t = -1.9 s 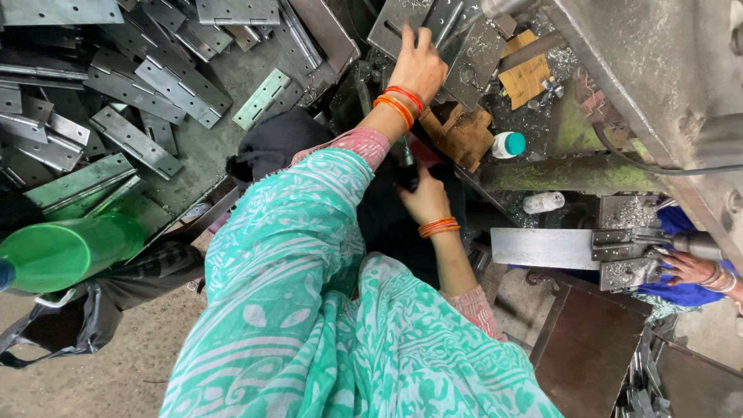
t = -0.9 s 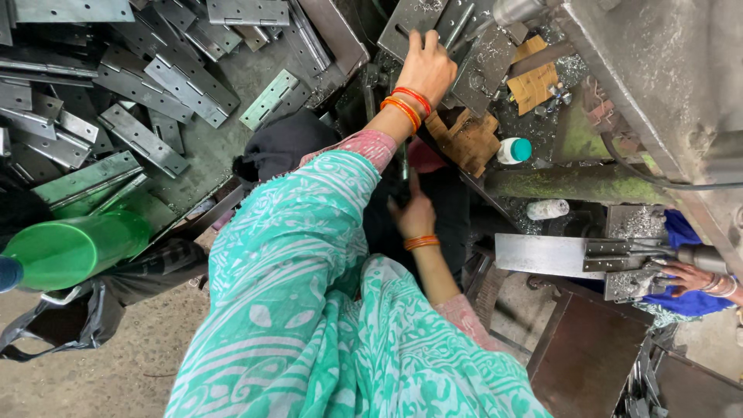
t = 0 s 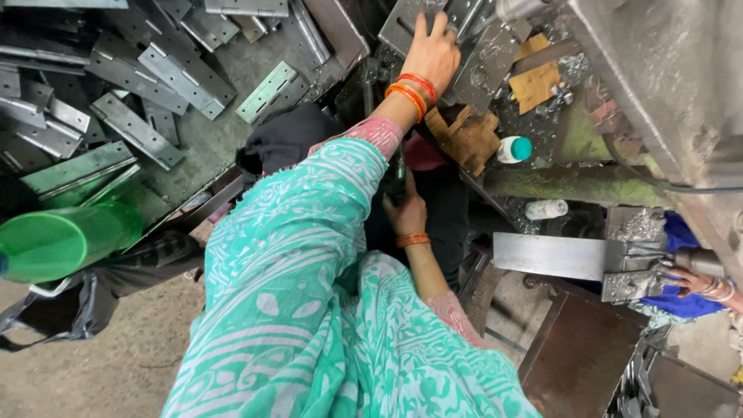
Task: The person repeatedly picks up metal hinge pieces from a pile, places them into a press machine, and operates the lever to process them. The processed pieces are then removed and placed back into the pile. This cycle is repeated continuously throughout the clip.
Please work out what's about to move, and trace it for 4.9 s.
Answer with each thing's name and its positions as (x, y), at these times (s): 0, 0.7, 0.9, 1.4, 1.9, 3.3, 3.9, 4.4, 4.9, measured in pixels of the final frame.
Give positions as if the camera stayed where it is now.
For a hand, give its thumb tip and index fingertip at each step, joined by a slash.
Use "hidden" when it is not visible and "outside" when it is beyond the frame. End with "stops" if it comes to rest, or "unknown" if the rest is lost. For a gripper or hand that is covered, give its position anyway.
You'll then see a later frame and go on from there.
metal press lever with black grip: (401, 160) (399, 160) (400, 153) (402, 133) (403, 128) (408, 131) (393, 158) (401, 138) (407, 139)
gray steel hinge: (467, 17) (470, 4) outside outside outside outside outside hidden hidden
greenish steel hinge: (273, 95) (273, 95) (273, 95) (267, 85) (264, 84) (441, 45) (444, 40) (447, 28) (454, 20)
left hand: (446, 57)/(443, 48) (457, 37)/(451, 26) (448, 39)/(447, 21) (259, 104)/(253, 86) (261, 96)/(239, 65) (415, 91)/(433, 73) (420, 79)/(441, 66) (424, 61)/(424, 53) (430, 54)/(428, 50)
right hand: (381, 196)/(405, 165) (382, 193)/(408, 160) (385, 190)/(409, 156) (398, 165)/(410, 142) (398, 165)/(412, 138) (400, 173)/(422, 136) (379, 195)/(405, 160) (399, 180)/(416, 144) (402, 179)/(420, 150)

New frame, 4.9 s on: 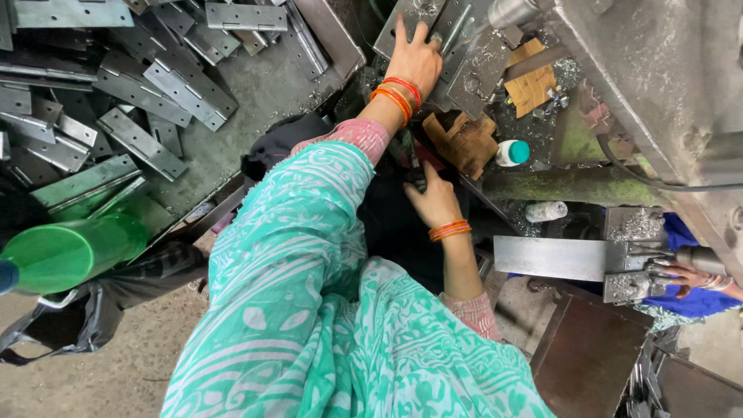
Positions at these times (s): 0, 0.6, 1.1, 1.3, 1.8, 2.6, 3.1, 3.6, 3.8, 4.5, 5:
metal press lever with black grip: (410, 149) (397, 160) (395, 166) (397, 167) (408, 145) (414, 138) (414, 138) (408, 142) (397, 164) stops
greenish steel hinge: (453, 34) (452, 26) (464, 14) (466, 10) (431, 60) (445, 73) (438, 69) (438, 53) (439, 50) (449, 34) (460, 22)
left hand: (430, 66)/(429, 62) (429, 70)/(427, 59) (442, 46)/(436, 42) (440, 45)/(436, 39) (412, 102)/(407, 96) (420, 52)/(421, 39) (424, 77)/(427, 49) (412, 92)/(421, 70) (412, 86)/(423, 65) (423, 74)/(423, 60) (441, 53)/(439, 46)
right hand: (406, 188)/(423, 158) (386, 198)/(407, 162) (380, 201)/(405, 166) (384, 203)/(409, 166) (404, 181)/(422, 142) (457, 122)/(469, 106) (436, 115)/(442, 94) (404, 187)/(424, 151) (382, 204)/(408, 168) (379, 204)/(404, 169) (391, 197)/(410, 162)

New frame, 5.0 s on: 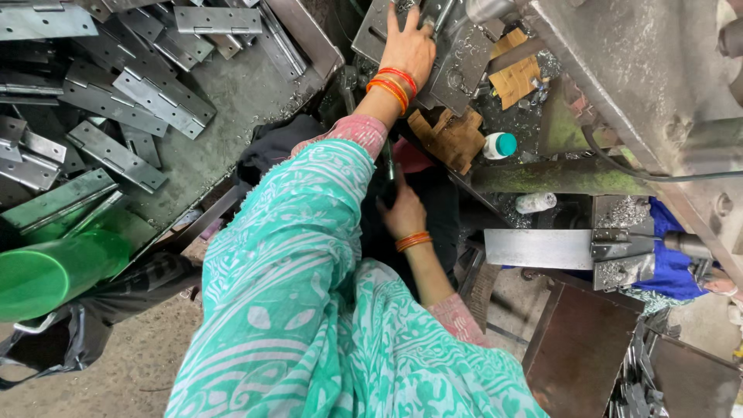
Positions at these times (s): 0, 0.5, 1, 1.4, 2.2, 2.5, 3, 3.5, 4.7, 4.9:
metal press lever with black grip: (389, 163) (395, 149) (387, 155) (378, 131) (392, 134) (395, 136) (390, 143) (388, 159) (392, 155) (388, 165)
greenish steel hinge: (443, 19) (437, 20) outside outside outside outside hidden hidden hidden hidden
bluish silver steel hinge: (165, 99) (165, 99) (165, 99) (165, 99) (359, 38) (421, 73) (424, 48) (426, 42) (431, 27) (438, 28)
left hand: (425, 51)/(423, 43) (424, 54)/(415, 44) (418, 43)/(418, 22) (225, 93)/(231, 89) (327, 51)/(342, 37) (395, 85)/(412, 82) (382, 85)/(414, 68) (397, 94)/(415, 66) (411, 66)/(412, 57) (413, 65)/(414, 56)
right hand: (380, 198)/(399, 162) (397, 182)/(410, 149) (380, 191)/(401, 153) (387, 171)/(399, 143) (393, 175)/(404, 141) (395, 176)/(410, 142) (389, 184)/(408, 145) (379, 196)/(398, 160) (384, 193)/(400, 159) (374, 204)/(394, 171)

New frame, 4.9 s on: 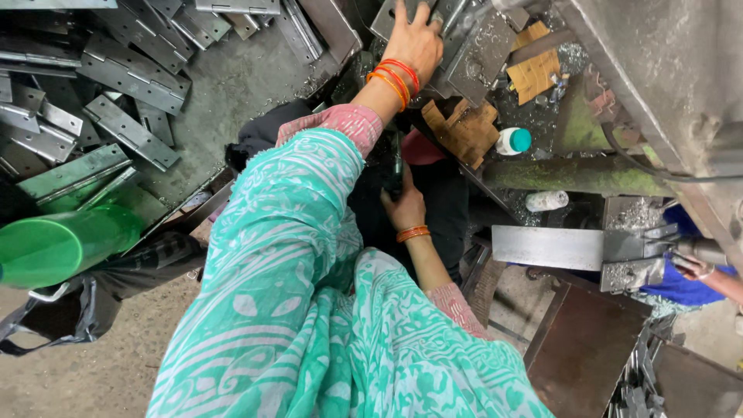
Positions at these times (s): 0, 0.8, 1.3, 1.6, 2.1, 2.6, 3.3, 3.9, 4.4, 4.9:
metal press lever with black grip: (396, 158) (393, 156) (401, 150) (399, 147) (397, 134) (402, 133) (405, 133) (405, 133) (396, 145) (398, 136)
bluish silver steel hinge: (454, 19) (453, 11) (460, 2) (472, 4) (440, 19) (428, 52) (450, 62) (430, 54) (437, 42) (438, 30)
left hand: (426, 57)/(427, 48) (434, 53)/(431, 41) (434, 37)/(432, 30) (449, 27)/(447, 14) (413, 65)/(411, 54) (401, 104)/(407, 72) (429, 43)/(430, 32) (409, 79)/(413, 52) (407, 81)/(414, 61) (416, 64)/(416, 57)
right hand: (380, 197)/(402, 164) (380, 192)/(402, 156) (394, 184)/(412, 149) (384, 187)/(407, 154) (398, 175)/(412, 140) (400, 171)/(416, 135) (469, 108)/(478, 95) (418, 107)/(425, 84) (389, 189)/(407, 150) (398, 179)/(414, 143)

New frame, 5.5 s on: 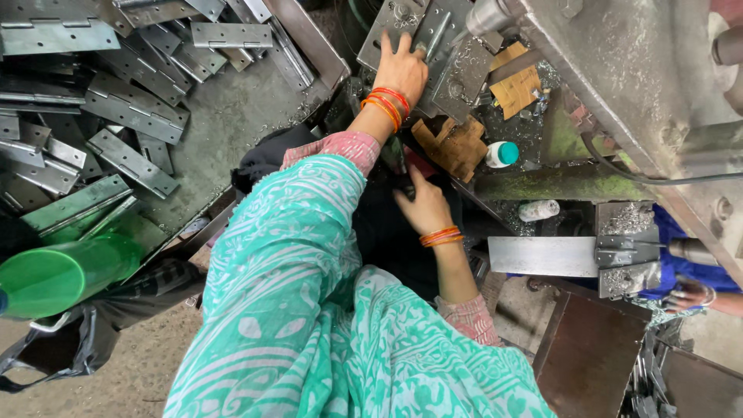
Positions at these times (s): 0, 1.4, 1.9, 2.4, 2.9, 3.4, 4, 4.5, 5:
metal press lever with black grip: (397, 154) (387, 154) (386, 146) (387, 140) (397, 141) (400, 143) (400, 154) (389, 174) (383, 172)
bluish silver steel hinge: (435, 42) (443, 13) (443, 13) (443, 13) (443, 13) (443, 13) (443, 13) hidden hidden
silver steel hinge: (240, 31) (240, 31) (218, 26) (243, 101) (259, 118) (406, 43) (421, 67) (421, 61) (427, 47)
left hand: (416, 74)/(414, 69) (388, 61)/(386, 43) (241, 44)/(245, 27) (257, 108)/(257, 95) (255, 126)/(249, 107) (394, 85)/(397, 51) (400, 106)/(422, 94) (404, 97)/(407, 85) (410, 80)/(409, 71)
right hand: (396, 196)/(411, 164) (387, 200)/(393, 174) (390, 185)/(395, 165) (390, 182)/(394, 161) (398, 181)/(401, 163) (399, 186)/(404, 165) (399, 192)/(406, 170) (377, 214)/(383, 186) (372, 212)/(375, 189)

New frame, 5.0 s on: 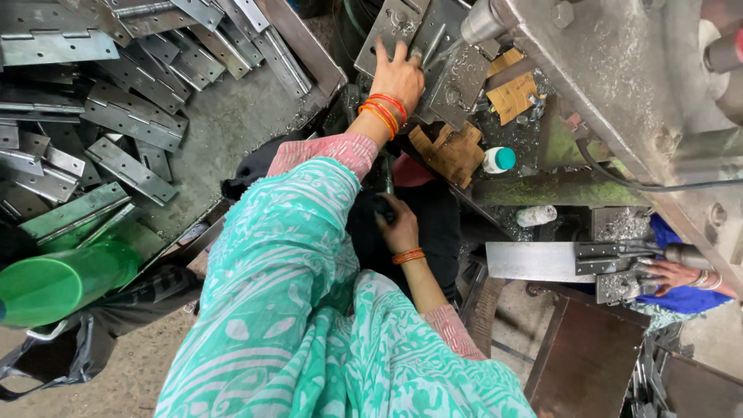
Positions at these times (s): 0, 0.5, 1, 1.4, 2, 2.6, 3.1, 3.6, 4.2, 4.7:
metal press lever with black grip: (387, 175) (399, 161) (396, 172) (396, 178) (393, 177) (397, 156) (401, 158) (404, 159) (404, 159) (397, 166)
silver steel hinge: (431, 51) (443, 41) (444, 42) (448, 37) (452, 29) (441, 42) (426, 79) (450, 94) (425, 83) (431, 63)
left hand: (414, 84)/(413, 75) (425, 74)/(423, 69) (428, 79)/(421, 67) (431, 62)/(425, 56) (435, 63)/(429, 54) (425, 88)/(416, 73) (409, 108)/(405, 101) (435, 75)/(439, 58) (408, 117)/(407, 92) (401, 94)/(412, 81)
right hand: (376, 215)/(379, 192) (398, 205)/(407, 180) (390, 207)/(398, 181) (386, 211)/(391, 191) (380, 217)/(384, 195) (396, 196)/(405, 174) (393, 187)/(412, 149) (458, 127)/(471, 112) (419, 133)/(425, 108) (387, 210)/(398, 180)

